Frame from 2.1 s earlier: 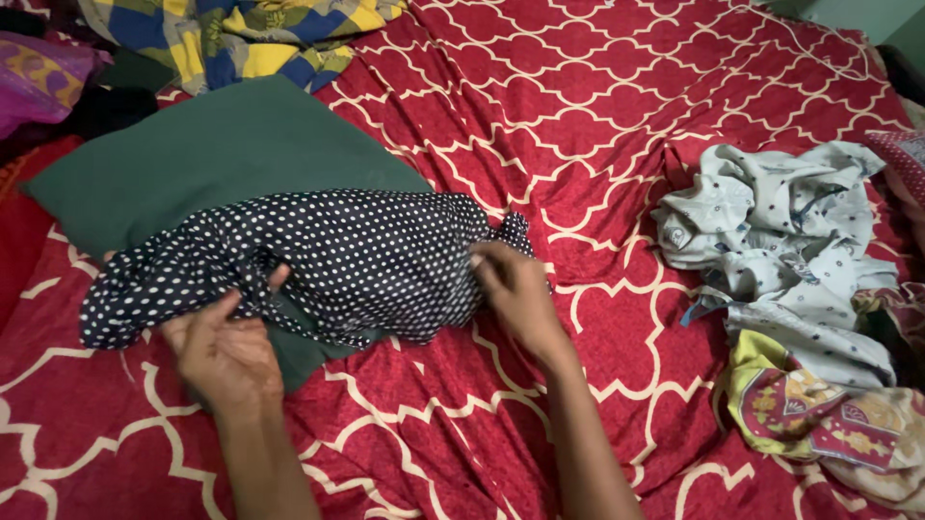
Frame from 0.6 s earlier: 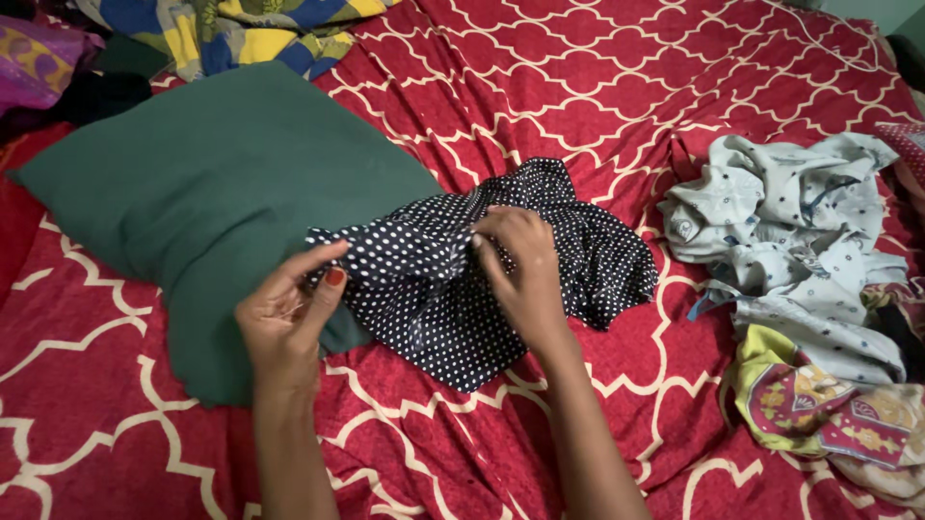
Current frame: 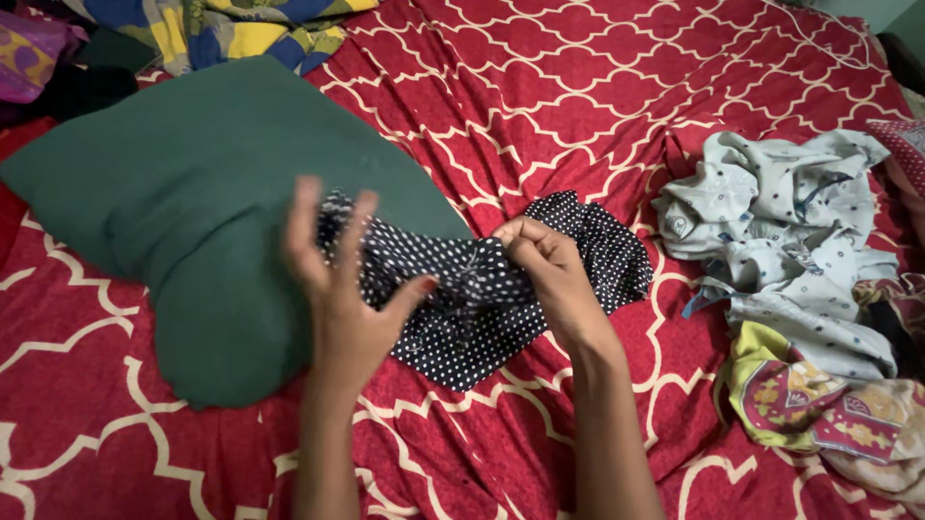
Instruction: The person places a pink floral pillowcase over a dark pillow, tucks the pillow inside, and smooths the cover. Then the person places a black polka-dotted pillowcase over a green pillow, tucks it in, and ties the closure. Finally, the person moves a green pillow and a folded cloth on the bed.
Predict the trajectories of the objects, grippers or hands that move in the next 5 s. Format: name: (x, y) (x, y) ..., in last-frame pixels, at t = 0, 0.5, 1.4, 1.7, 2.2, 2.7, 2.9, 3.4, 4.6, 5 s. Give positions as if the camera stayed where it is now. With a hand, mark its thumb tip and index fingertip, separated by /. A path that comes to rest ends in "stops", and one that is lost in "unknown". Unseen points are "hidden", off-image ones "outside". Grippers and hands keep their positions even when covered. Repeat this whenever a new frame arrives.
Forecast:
black polka-dotted pillowcase: (477, 289) (493, 295) (494, 301) (526, 290) (466, 279) (57, 336) outside (55, 329) (252, 337) (243, 300)
green pillow: (224, 209) (224, 209) (224, 209) (224, 209) (224, 209) (224, 209) (188, 207) (232, 233) (438, 328) (441, 340)
left hand: (432, 279)/(367, 199) (470, 294)/(461, 270) (449, 299)/(444, 286) (418, 314)/(403, 288) (315, 266)/(359, 224) outside (50, 327)/(52, 319) (170, 263)/(175, 259) (278, 281)/(288, 292) (216, 136)/(203, 141)
right hand: (508, 239)/(493, 249) (489, 251)/(477, 245) (517, 277)/(497, 258) (661, 250)/(658, 212) (587, 215)/(562, 207) (452, 213)/(471, 172) (372, 181)/(408, 153) (376, 193)/(421, 181) (392, 175)/(415, 179) (402, 193)/(411, 196)

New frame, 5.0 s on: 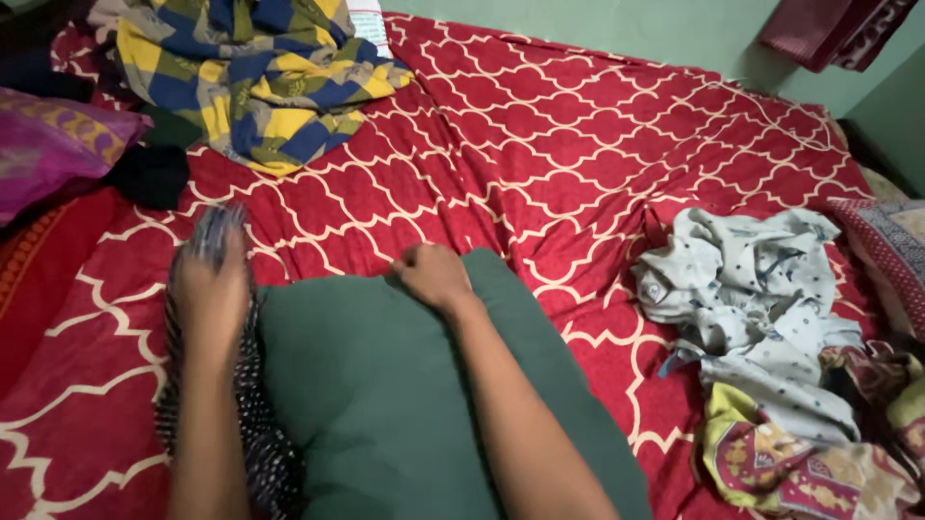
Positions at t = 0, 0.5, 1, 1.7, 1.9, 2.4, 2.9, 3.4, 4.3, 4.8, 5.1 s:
black polka-dotted pillowcase: (238, 368) (416, 226) (406, 216) (401, 215) (400, 212) (389, 212) (397, 224) (413, 217) (345, 211) (350, 243) (367, 238)
left hand: (231, 218)/(220, 221) (401, 218)/(412, 208) (412, 171)/(407, 153) (323, 190)/(331, 179) (306, 196)/(301, 166) (290, 197)/(245, 185) (353, 222)/(316, 216) (395, 179)/(395, 150) (256, 247)/(203, 216) (246, 283)/(233, 254) (255, 267)/(232, 258)
right hand: (399, 265)/(408, 267) (481, 204)/(508, 187) (425, 212)/(435, 164) (510, 186)/(524, 187) (523, 189)/(525, 195) (559, 170)/(552, 169) (524, 151)/(513, 148) (441, 187)/(445, 157) (473, 185)/(470, 150) (484, 240)/(487, 239) (509, 226)/(501, 229)

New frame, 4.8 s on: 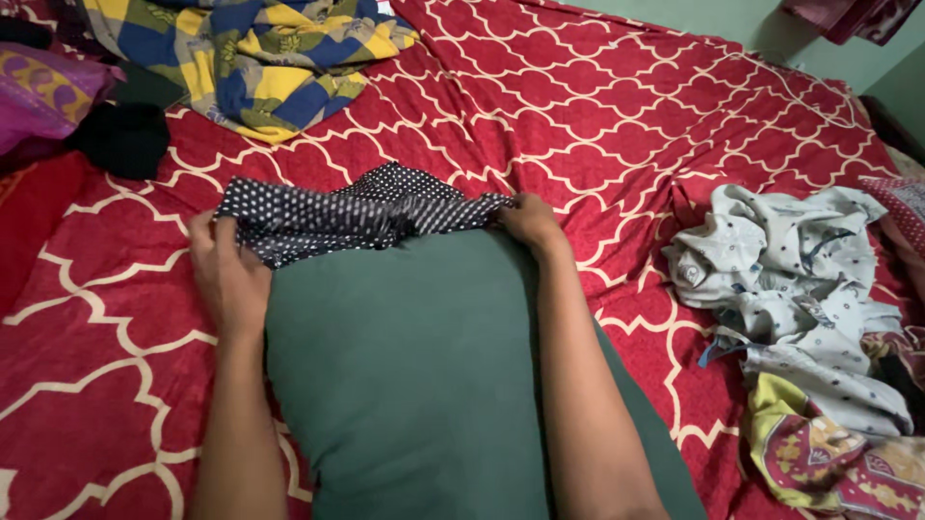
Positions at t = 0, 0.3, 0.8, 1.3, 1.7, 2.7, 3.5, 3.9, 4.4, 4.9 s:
black polka-dotted pillowcase: (361, 214) (379, 209) (405, 199) (398, 206) (398, 209) (386, 184) (363, 240) (409, 205) (410, 208) (420, 210)
green pillow: (441, 397) (441, 397) (441, 397) (441, 397) (441, 397) (431, 364) (418, 413) (443, 376) stops
left hand: (249, 257)/(234, 225) (258, 240)/(232, 229) (296, 251)/(298, 240) (274, 277)/(267, 243) (272, 267)/(272, 258) (271, 260)/(271, 232) (281, 258)/(295, 240) (284, 261)/(297, 246) (278, 303)/(283, 286) (296, 249)/(293, 247)
right hand: (503, 212)/(505, 211) (528, 197)/(519, 200) (558, 181)/(549, 184) (546, 200)/(545, 197) (549, 193)/(544, 197) (547, 151)/(531, 155) (486, 220)/(463, 228) (559, 180)/(559, 185) (552, 193)/(545, 197) (549, 191)/(543, 195)

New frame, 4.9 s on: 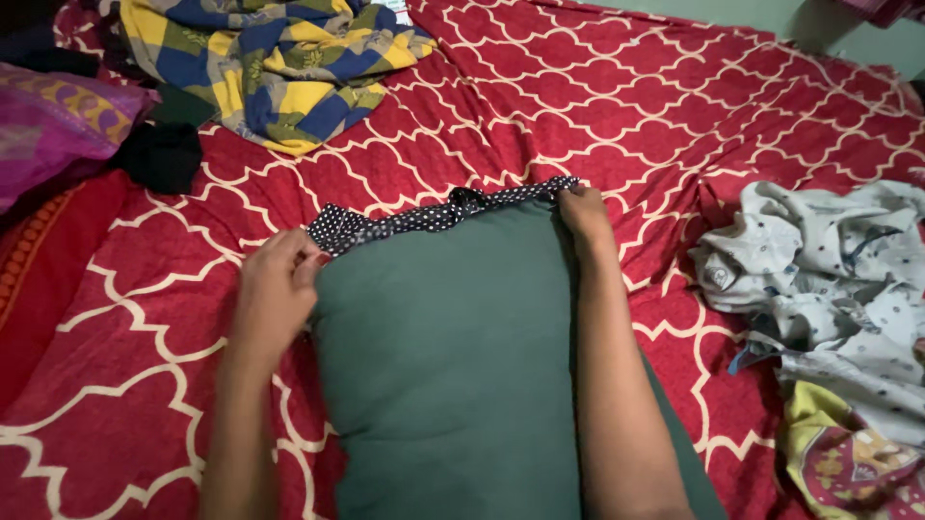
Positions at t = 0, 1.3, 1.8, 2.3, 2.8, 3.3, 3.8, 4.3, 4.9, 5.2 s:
black polka-dotted pillowcase: (434, 217) (398, 252) (388, 233) (400, 229) (427, 236) (498, 225) (454, 231) (458, 216) (431, 210) (427, 215)
green pillow: (455, 383) (496, 389) (491, 376) (494, 392) (483, 399) (474, 397) (474, 397) (505, 398) (516, 403) (514, 407)
left hand: (311, 257)/(308, 256) (530, 210)/(513, 202) (475, 167)/(492, 140) (503, 168)/(527, 153) (593, 225)/(592, 216) (458, 260)/(473, 228) (319, 289)/(308, 264) (331, 276)/(350, 264) (312, 265)/(320, 252) (310, 265)/(317, 248)
right hand: (565, 196)/(559, 200) (554, 250)/(568, 232) (545, 236)/(550, 208) (538, 298)/(501, 269) (564, 223)/(594, 201) (636, 214)/(627, 210) (598, 220)/(609, 201) (320, 415)/(397, 294) (354, 322)/(383, 259) (360, 330)/(397, 325)

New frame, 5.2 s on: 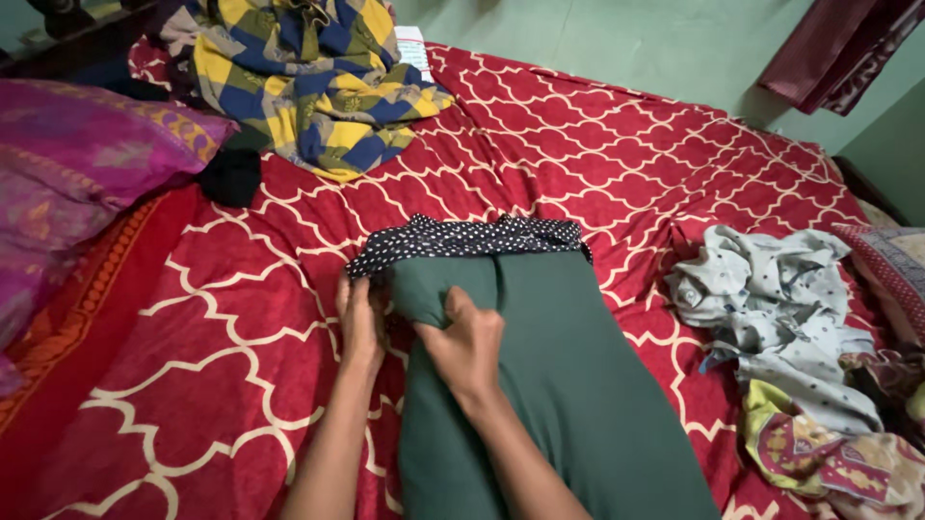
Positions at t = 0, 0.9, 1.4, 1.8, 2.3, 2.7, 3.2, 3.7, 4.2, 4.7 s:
black polka-dotted pillowcase: (462, 238) (415, 221) (448, 215) (477, 215) (460, 222) (569, 250) (532, 260) (525, 258) (526, 255) (503, 214)
green pillow: (535, 397) (495, 379) (496, 370) (505, 366) (536, 357) (525, 338) (505, 345) (529, 342) (522, 354) (530, 303)
left hand: (363, 274)/(368, 261) (423, 297)/(398, 314) (431, 305)/(397, 324) (434, 293)/(410, 307) (554, 223)/(542, 211) (700, 375)/(699, 365) (434, 281)/(422, 252) (398, 283)/(399, 278) (406, 283)/(406, 275) (408, 264)/(413, 268)
right hand: (421, 320)/(453, 316) (433, 236)/(435, 227) (583, 265)/(583, 261) (583, 276)/(572, 281) (587, 274)/(587, 253) (584, 284)/(590, 262) (592, 303)/(590, 291) (521, 349)/(515, 297) (430, 444)/(459, 372) (474, 363)/(473, 298)

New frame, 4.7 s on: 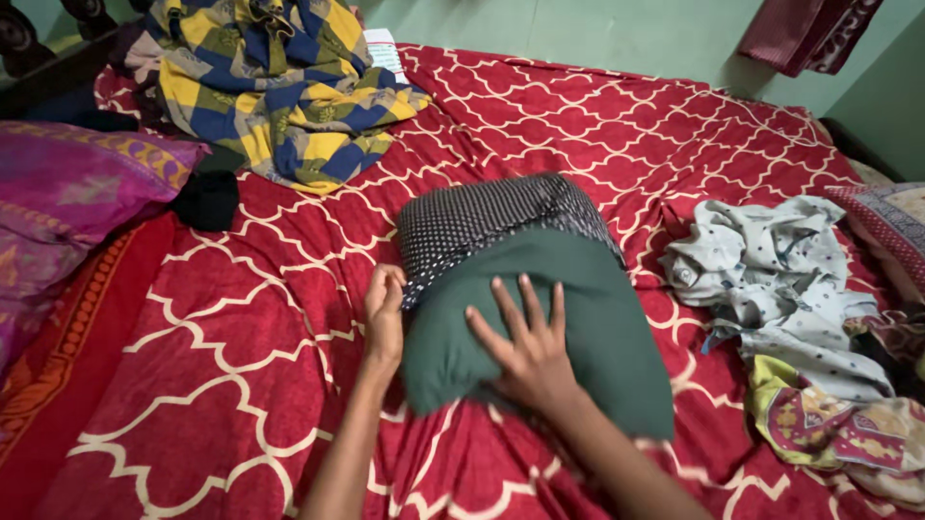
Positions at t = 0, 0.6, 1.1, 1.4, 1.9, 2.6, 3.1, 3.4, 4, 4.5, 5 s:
black polka-dotted pillowcase: (491, 217) (476, 199) (495, 192) (520, 196) (560, 181) (513, 253) (510, 230) (514, 235) (532, 200) stops
green pillow: (528, 303) (524, 255) (519, 258) (517, 279) (557, 278) (496, 305) (520, 287) (524, 288) (553, 222) (545, 229) (542, 224)
left hand: (403, 276)/(407, 279) (466, 309)/(427, 262) (450, 362)/(426, 288) (447, 312)/(431, 287) (559, 200)/(562, 190) (459, 284)/(446, 249) (400, 287)/(402, 266) (392, 276)/(390, 264) (501, 267)/(505, 249) (461, 292)/(456, 271) (473, 272)/(468, 270)
right hand: (478, 369)/(470, 304) (483, 311)/(490, 253) (619, 264)/(633, 268) (586, 288)/(601, 270) (550, 327)/(579, 276) (545, 324)/(548, 301) (566, 334)/(579, 294) (459, 354)/(446, 290) (542, 269)/(553, 250) (553, 308)/(596, 254) (572, 293)/(583, 270)

